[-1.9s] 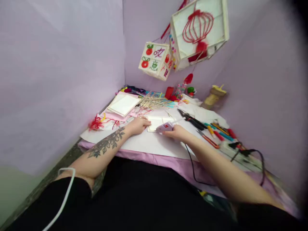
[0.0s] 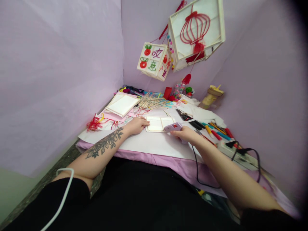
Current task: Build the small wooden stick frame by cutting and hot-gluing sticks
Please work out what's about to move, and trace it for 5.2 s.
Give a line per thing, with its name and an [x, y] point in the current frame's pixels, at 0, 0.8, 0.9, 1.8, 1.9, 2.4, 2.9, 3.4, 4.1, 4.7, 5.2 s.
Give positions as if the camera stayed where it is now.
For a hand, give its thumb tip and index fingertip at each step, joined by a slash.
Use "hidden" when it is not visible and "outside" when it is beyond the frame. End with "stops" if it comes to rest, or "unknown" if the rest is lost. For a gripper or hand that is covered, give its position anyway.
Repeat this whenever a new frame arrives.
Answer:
lilac hot glue gun: [174, 128] [175, 128] [175, 128] [171, 125] [168, 125] [158, 126] [158, 125] [162, 125] [170, 126] [173, 126] [174, 128]
right hand: [170, 133]/[174, 135] [172, 134]/[176, 136] [172, 134]/[175, 136] [168, 130]/[171, 133] [165, 130]/[168, 132] [157, 132]/[159, 133] [156, 131]/[161, 134] [159, 131]/[164, 133] [168, 131]/[173, 134] [171, 131]/[174, 132] [171, 133]/[177, 136]

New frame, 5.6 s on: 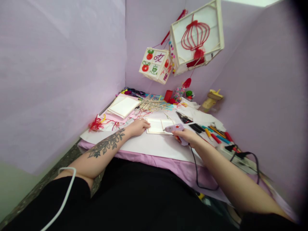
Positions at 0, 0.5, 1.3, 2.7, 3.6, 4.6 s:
lilac hot glue gun: [176, 129] [229, 117] [203, 122] [207, 122] [205, 122] [192, 122]
thin wooden stick: hidden hidden [150, 109] [178, 129] [178, 130] [174, 125]
left hand: [146, 127]/[152, 128] [141, 116]/[147, 110] [150, 115]/[149, 114] [179, 127]/[179, 129] [173, 132]/[176, 134] [171, 131]/[174, 127]
right hand: [171, 132]/[176, 138] [223, 116]/[219, 117] [202, 121]/[199, 121] [204, 119]/[200, 121] [202, 120]/[199, 121] [189, 121]/[188, 124]

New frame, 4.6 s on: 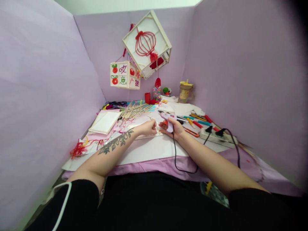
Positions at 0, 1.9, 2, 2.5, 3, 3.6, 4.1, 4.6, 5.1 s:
lilac hot glue gun: [168, 119] [173, 126] stops
black pruning shears: [177, 119] [177, 119] [177, 119] [169, 116] [176, 104] [150, 127] [148, 128] stops
thin wooden stick: [155, 126] [147, 120] [146, 120] [137, 118] [136, 114] [133, 114] stops
left hand: [154, 133]/[156, 128] [147, 123]/[146, 120] [146, 123]/[146, 121] [137, 115]/[136, 118] [138, 115]/[136, 113] stops
right hand: [167, 119]/[166, 121] [178, 128]/[180, 126] [179, 124]/[182, 122] [171, 121]/[172, 119] [171, 104]/[173, 107] [149, 134]/[150, 131] [145, 135]/[147, 132] [145, 135]/[148, 134] [145, 133]/[148, 130]

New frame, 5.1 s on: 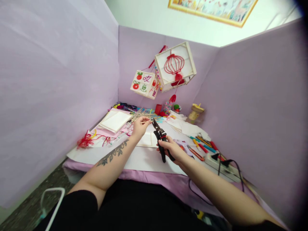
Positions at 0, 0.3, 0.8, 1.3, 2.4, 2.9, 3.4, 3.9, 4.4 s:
black pruning shears: [160, 135] [161, 135] [162, 133] [179, 126] hidden [184, 133] stops
thin wooden stick: [149, 121] [149, 120] [148, 119] [149, 125] [158, 129] [164, 141] [165, 142] [165, 142] [164, 145]
left hand: [151, 121]/[149, 120] [151, 119]/[149, 119] [151, 118]/[148, 118] [150, 121]/[146, 118] [157, 130]/[157, 130] [161, 141]/[161, 141] [161, 142]/[160, 143] [161, 143]/[161, 144] [160, 144]/[161, 146]
right hand: [158, 141]/[160, 140] [158, 141]/[160, 143] [158, 139]/[162, 143] [177, 129]/[181, 128] [167, 130]/[166, 130] [170, 148]/[168, 150] [173, 153]/[170, 153] [173, 154]/[169, 149] [172, 153]/[169, 149]

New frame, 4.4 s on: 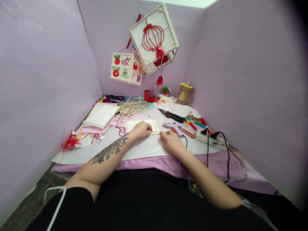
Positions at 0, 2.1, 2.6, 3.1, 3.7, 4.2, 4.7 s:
black pruning shears: [172, 116] [167, 110] [149, 117] [147, 118] [147, 119] [147, 119] [147, 116]
thin wooden stick: [154, 131] [144, 113] [133, 107] [133, 108] [134, 109] [133, 109] [130, 107]
left hand: [150, 131]/[152, 133] [142, 116]/[145, 114] [131, 111]/[135, 107] [130, 111]/[134, 108] [130, 112]/[135, 109] [131, 112]/[135, 110] [129, 110]/[133, 109]
right hand: [163, 137]/[160, 134] [165, 119]/[167, 121] [149, 128]/[151, 126] [149, 129]/[149, 128] [149, 130]/[149, 128] [149, 129]/[151, 126] [148, 127]/[151, 125]

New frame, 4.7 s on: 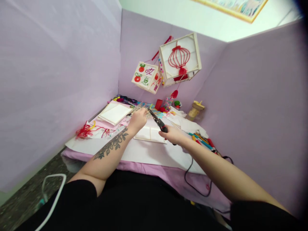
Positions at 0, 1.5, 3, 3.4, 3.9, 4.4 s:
black pruning shears: [160, 123] [182, 128] stops
thin wooden stick: [146, 111] [164, 136] [164, 140] [165, 140] [165, 139] [163, 136]
left hand: [145, 113]/[147, 114] [161, 135]/[158, 139] [161, 138]/[160, 140] [161, 138]/[160, 140] [163, 140]/[161, 140] [152, 135]/[153, 136]
right hand: [159, 133]/[162, 133] [171, 148]/[168, 147] [169, 149]/[167, 144] [169, 148]/[167, 144] [168, 147]/[165, 142] [167, 146]/[164, 144]

